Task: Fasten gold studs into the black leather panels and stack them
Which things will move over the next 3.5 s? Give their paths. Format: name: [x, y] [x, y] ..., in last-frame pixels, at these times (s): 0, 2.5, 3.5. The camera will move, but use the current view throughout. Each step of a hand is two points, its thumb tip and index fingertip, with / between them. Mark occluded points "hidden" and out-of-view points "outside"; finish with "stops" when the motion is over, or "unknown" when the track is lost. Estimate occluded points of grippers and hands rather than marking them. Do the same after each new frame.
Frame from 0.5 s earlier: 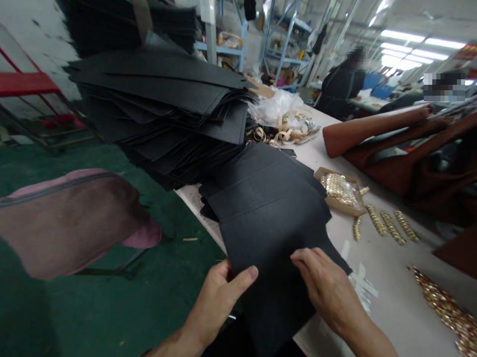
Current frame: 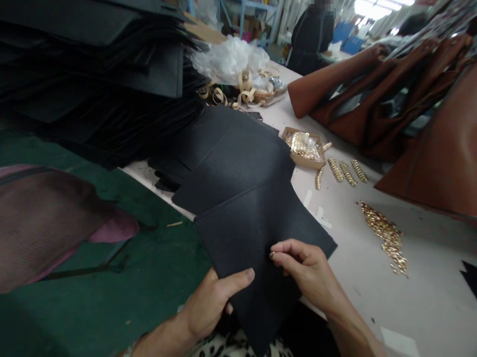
black leather panel: [262, 256] [314, 262] [316, 256]
left hand: [254, 271]/[253, 264] [289, 295]/[321, 276] [317, 299]/[329, 286]
right hand: [272, 252]/[269, 254] [399, 269]/[390, 266] [330, 276]/[323, 279]

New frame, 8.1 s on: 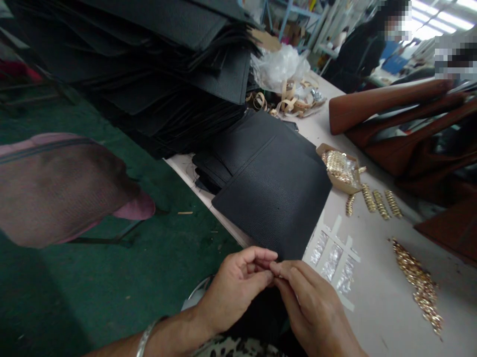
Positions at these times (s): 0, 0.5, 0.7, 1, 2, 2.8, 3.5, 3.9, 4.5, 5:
gold stud: hidden [279, 278] [283, 279] [285, 280] [293, 284] [295, 292] hidden hidden hidden [279, 293]
left hand: [278, 275]/[277, 260] [280, 275]/[279, 261] [289, 294]/[289, 271] [293, 295]/[294, 275] [294, 285]/[286, 284] [294, 288]/[290, 285] [291, 282]/[288, 289] [290, 282]/[287, 288] [282, 293]/[281, 288] [281, 295]/[283, 289]
right hand: [282, 279]/[267, 267] [285, 282]/[273, 270] [287, 287]/[281, 287] [291, 288]/[285, 294] [294, 292]/[288, 278] [296, 298]/[289, 298] [287, 297]/[285, 312] [288, 295]/[286, 311] [287, 296]/[280, 302] [289, 301]/[284, 311]

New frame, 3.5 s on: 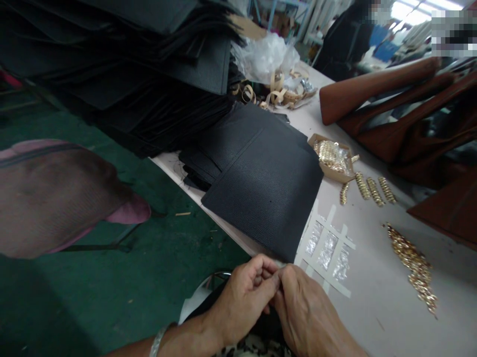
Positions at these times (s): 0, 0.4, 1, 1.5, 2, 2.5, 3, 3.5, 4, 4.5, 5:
black leather panel: [267, 190] [267, 190] [267, 190] [267, 190] [267, 190] [267, 190] [267, 190] [267, 190] [267, 190] [267, 190] [265, 203]
gold stud: hidden hidden hidden [273, 286] [273, 289] [273, 292] [273, 296] [273, 295] [270, 293] [276, 284] [292, 279]
left hand: [284, 274]/[283, 281] [283, 274]/[281, 280] [276, 285]/[276, 280] [275, 287]/[277, 281] [269, 297]/[276, 285] [266, 305]/[276, 288] [270, 312]/[275, 288] [270, 308]/[274, 282] [268, 305]/[271, 283] [275, 296]/[274, 282] [259, 254]/[256, 251]
right hand: [282, 289]/[280, 303] [282, 287]/[281, 303] [282, 288]/[275, 294] [284, 293]/[279, 303] [283, 294]/[275, 300] [281, 300]/[273, 304] [279, 301]/[274, 302] [275, 297]/[273, 301] [273, 302]/[266, 298] [284, 288]/[274, 286] [283, 237]/[278, 237]

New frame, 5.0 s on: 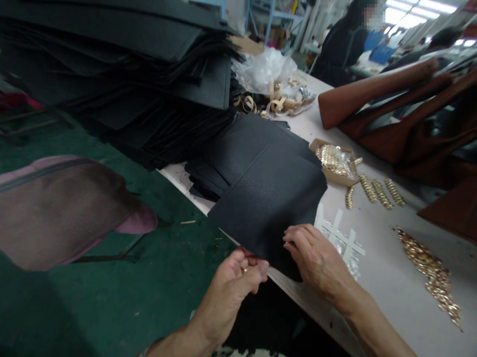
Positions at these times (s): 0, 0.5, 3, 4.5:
black leather panel: [270, 210] [296, 267] [340, 280] [345, 276]
gold stud: [301, 287] [315, 282] hidden hidden
left hand: [266, 262]/[263, 259] [287, 279]/[282, 287] [329, 327]/[351, 303] [340, 340]/[354, 316]
right hand: [290, 244]/[284, 244] [319, 289]/[311, 286] [447, 304]/[432, 296] [356, 297]/[353, 305]

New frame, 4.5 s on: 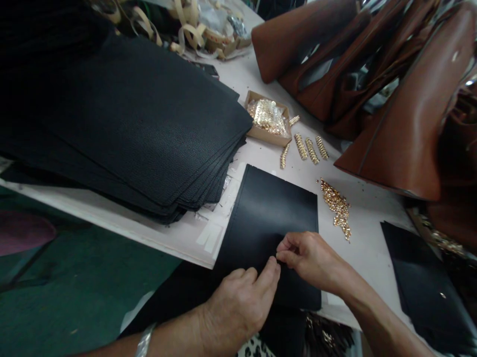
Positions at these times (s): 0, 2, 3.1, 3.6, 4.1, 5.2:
black leather panel: [272, 238] [441, 295] stops
black leather panel: [142, 124] [142, 124] [168, 146] [209, 251] [223, 256] [275, 237]
gold stud: hidden [292, 290] hidden hidden [227, 259] hidden
left hand: [267, 294]/[279, 269] [278, 242]/[304, 250] [79, 225]/[113, 216] [159, 270]/[180, 239] [194, 273]/[212, 260] [273, 277]/[303, 255]
right hand: [282, 253]/[280, 260] [363, 313]/[363, 296] [163, 184]/[164, 192] [219, 248]/[212, 242] [229, 257]/[228, 259] [329, 246]/[322, 240]

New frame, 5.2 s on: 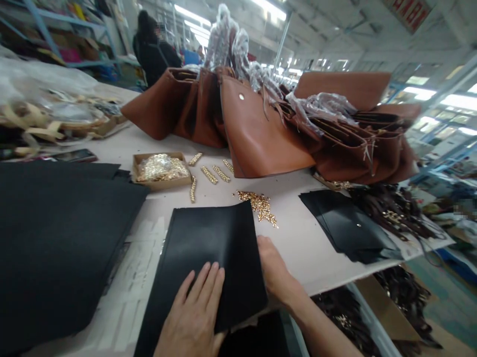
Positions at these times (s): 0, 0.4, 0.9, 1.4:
black leather panel: [207, 273] [210, 271] [205, 271] [197, 271]
left hand: [209, 317]/[225, 274] [214, 319]/[224, 280] [223, 334]/[223, 285] [219, 337]/[219, 291]
right hand: [254, 248]/[249, 245] [277, 227]/[274, 228] [259, 239]/[259, 238] [218, 279]/[218, 287]

